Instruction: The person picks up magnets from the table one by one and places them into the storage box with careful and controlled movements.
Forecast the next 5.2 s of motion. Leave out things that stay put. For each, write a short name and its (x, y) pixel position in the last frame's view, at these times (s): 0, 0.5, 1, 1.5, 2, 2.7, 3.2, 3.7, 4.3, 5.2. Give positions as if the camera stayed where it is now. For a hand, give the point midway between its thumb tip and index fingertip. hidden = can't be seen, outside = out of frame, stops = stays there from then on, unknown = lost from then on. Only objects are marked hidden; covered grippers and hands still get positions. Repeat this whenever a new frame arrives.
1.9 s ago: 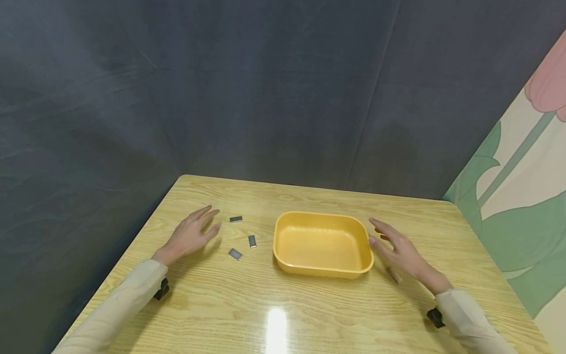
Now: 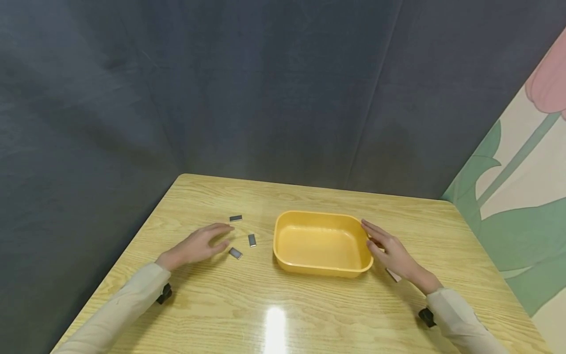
left hand: (238, 236) (238, 237) (240, 243) (241, 249) (243, 255) stops

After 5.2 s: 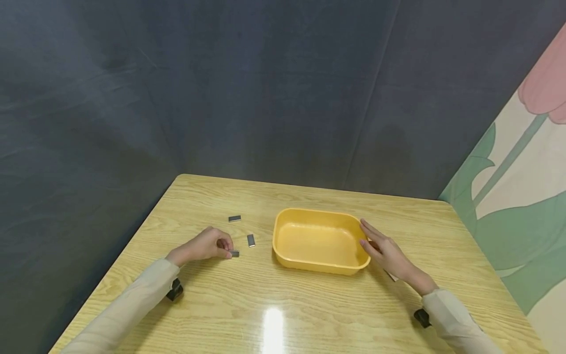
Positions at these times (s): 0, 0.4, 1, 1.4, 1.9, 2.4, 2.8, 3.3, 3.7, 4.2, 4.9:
small rectangular metal magnet: (234, 254) (236, 254) (236, 252) (235, 250) (233, 251) (236, 248) (240, 243) (243, 239) (248, 236) (255, 232) (268, 231)
left hand: (238, 255) (239, 253) (241, 249) (240, 246) (241, 245) (244, 240) (247, 236) (251, 230) (256, 228) (263, 223) (272, 224)

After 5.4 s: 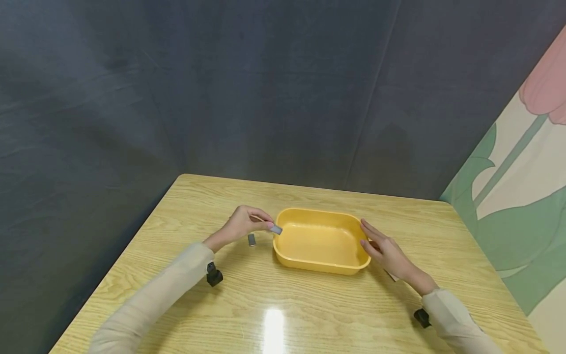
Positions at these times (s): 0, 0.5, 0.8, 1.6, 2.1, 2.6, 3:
small rectangular metal magnet: (276, 230) (281, 231) (285, 234) (294, 242) (298, 245) (297, 250) (296, 253)
left hand: (279, 225) (285, 227) (289, 230) (300, 238) (306, 240) (307, 247) (307, 250)

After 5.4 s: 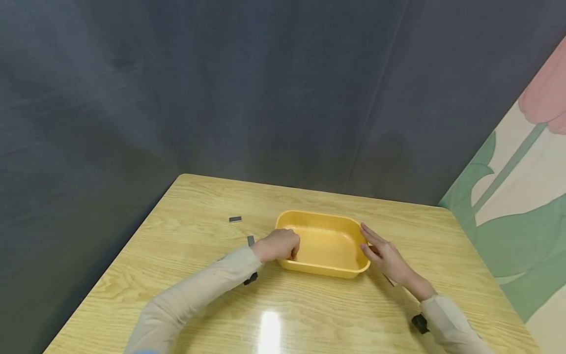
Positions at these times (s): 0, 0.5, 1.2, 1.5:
left hand: (297, 257) (302, 254) (308, 231) (302, 225)

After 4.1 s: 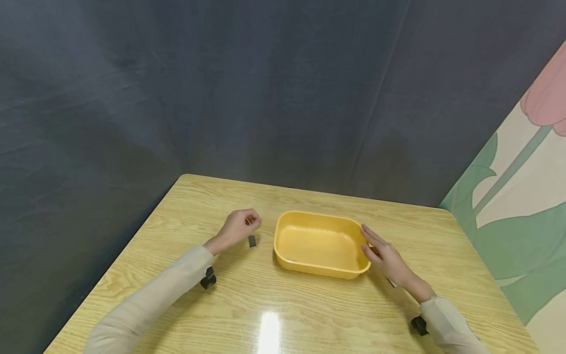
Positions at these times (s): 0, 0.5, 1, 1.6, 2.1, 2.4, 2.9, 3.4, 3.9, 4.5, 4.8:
left hand: (267, 222) (262, 229) (259, 239) (259, 244) (257, 245) (258, 245) (257, 245) (256, 243) (257, 241) (259, 239) (260, 236)

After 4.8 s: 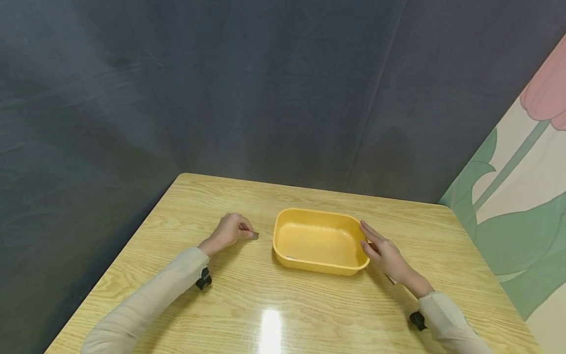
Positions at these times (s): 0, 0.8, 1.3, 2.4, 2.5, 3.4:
small rectangular metal magnet: (255, 235) (256, 229) (258, 224) (265, 215) (267, 215) (283, 218)
left hand: (259, 234) (261, 229) (262, 224) (269, 215) (270, 214) (288, 217)

